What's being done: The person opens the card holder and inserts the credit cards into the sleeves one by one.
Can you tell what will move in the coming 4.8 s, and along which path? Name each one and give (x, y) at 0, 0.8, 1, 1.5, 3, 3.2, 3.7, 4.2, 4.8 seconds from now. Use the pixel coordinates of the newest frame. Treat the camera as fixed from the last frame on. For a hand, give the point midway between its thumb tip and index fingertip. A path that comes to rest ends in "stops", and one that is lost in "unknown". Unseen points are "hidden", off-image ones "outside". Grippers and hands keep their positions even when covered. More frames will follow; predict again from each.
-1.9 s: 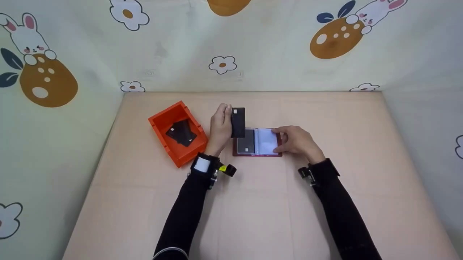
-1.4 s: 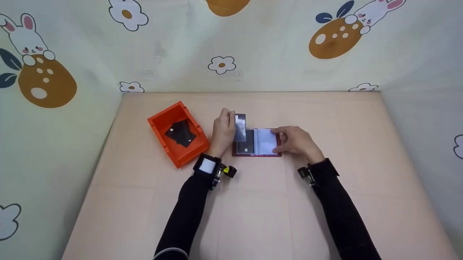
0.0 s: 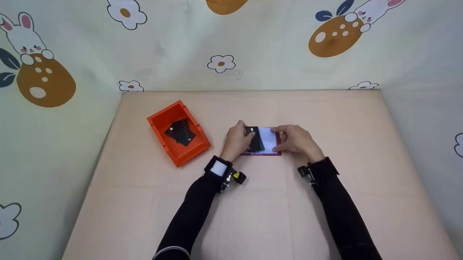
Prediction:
black credit card: (254, 139) (265, 140) (267, 140) (268, 141) (251, 138) (245, 140) stops
black credit card: (179, 133) (179, 133) (179, 133) (179, 133) (179, 133) (179, 133) (179, 133) (184, 132) (190, 131)
left hand: (248, 133) (259, 144) (260, 143) (262, 140) (241, 140) (243, 141) (242, 143) (184, 109) (185, 137)
right hand: (270, 142) (270, 142) (270, 142) (269, 143) (259, 128) (252, 139) (266, 142) stops

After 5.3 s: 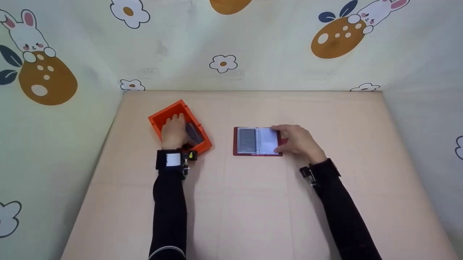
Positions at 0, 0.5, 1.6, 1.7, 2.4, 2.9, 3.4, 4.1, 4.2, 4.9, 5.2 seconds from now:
black credit card: (192, 133) (183, 120) (187, 113) (187, 112) (189, 111) (192, 110) (216, 114) (250, 126) (251, 128) (263, 135) (276, 127)
left hand: (186, 132) (184, 121) (183, 102) (182, 102) (179, 102) (184, 101) (209, 105) (242, 118) (243, 119) (255, 126) (257, 127)
right hand: (270, 142) (271, 142) (271, 142) (271, 142) (271, 142) (271, 142) (271, 142) (268, 126) (267, 121) (263, 127) (275, 121)

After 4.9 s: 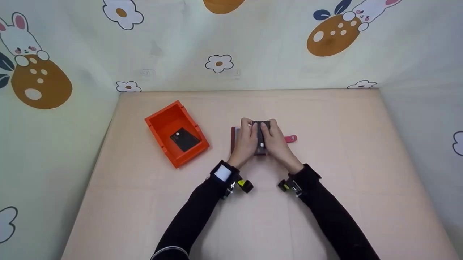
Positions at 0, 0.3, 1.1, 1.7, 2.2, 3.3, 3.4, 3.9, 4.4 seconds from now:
black credit card: (260, 134) (273, 126) (306, 114) (303, 114) (269, 127) (258, 140) (257, 140) (249, 139) (245, 140)
left hand: (253, 125) (254, 126) (246, 143) stops
right hand: (260, 127) (272, 120) (305, 107) (303, 108) (269, 125) (257, 142) (257, 143) (251, 146) (248, 147)

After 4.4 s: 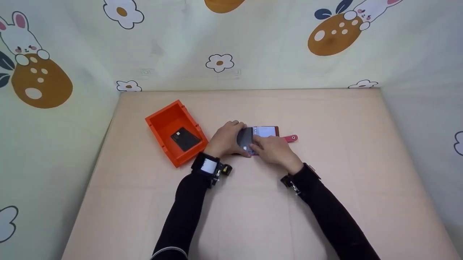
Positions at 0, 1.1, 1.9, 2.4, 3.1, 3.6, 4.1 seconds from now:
black credit card: (185, 139) (185, 139) (192, 137) (190, 134) (179, 129) (169, 113) (181, 100)
left hand: (247, 143) (221, 123) (186, 138) (186, 134) (182, 123) (169, 109) (181, 97)
right hand: (249, 147) (273, 140) stops

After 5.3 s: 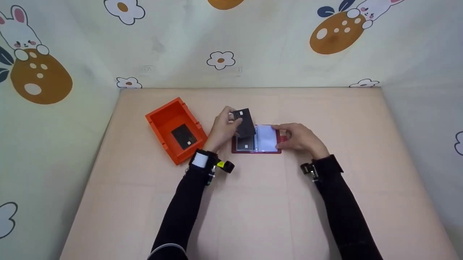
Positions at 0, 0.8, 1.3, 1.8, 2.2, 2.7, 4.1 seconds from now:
black credit card: (244, 123) (252, 134) (259, 138) (266, 138) stops
left hand: (237, 119) (247, 130) (253, 134) (259, 148) (258, 148) (253, 145) (253, 146)
right hand: (272, 139) (272, 139) (272, 139) (271, 140) (271, 140) (270, 137) (266, 131)

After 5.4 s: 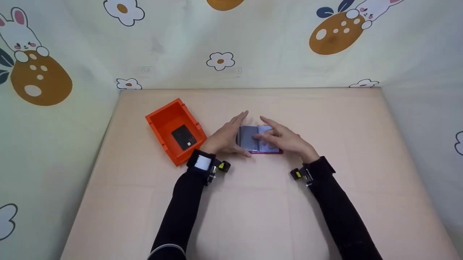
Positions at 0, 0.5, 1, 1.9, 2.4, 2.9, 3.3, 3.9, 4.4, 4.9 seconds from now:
black credit card: (184, 137) (184, 137) (184, 137) (191, 130) (181, 108) (194, 106) (252, 125) (255, 127) (266, 132) (274, 125)
left hand: (248, 136) (243, 140) (177, 126) (188, 132) (183, 105) (194, 104) (244, 122) (252, 124) (259, 131) (247, 141)
right hand: (258, 128) (262, 138) (266, 139) (267, 139) (266, 139) (267, 139) (266, 139) (262, 120) (268, 121) (274, 119)

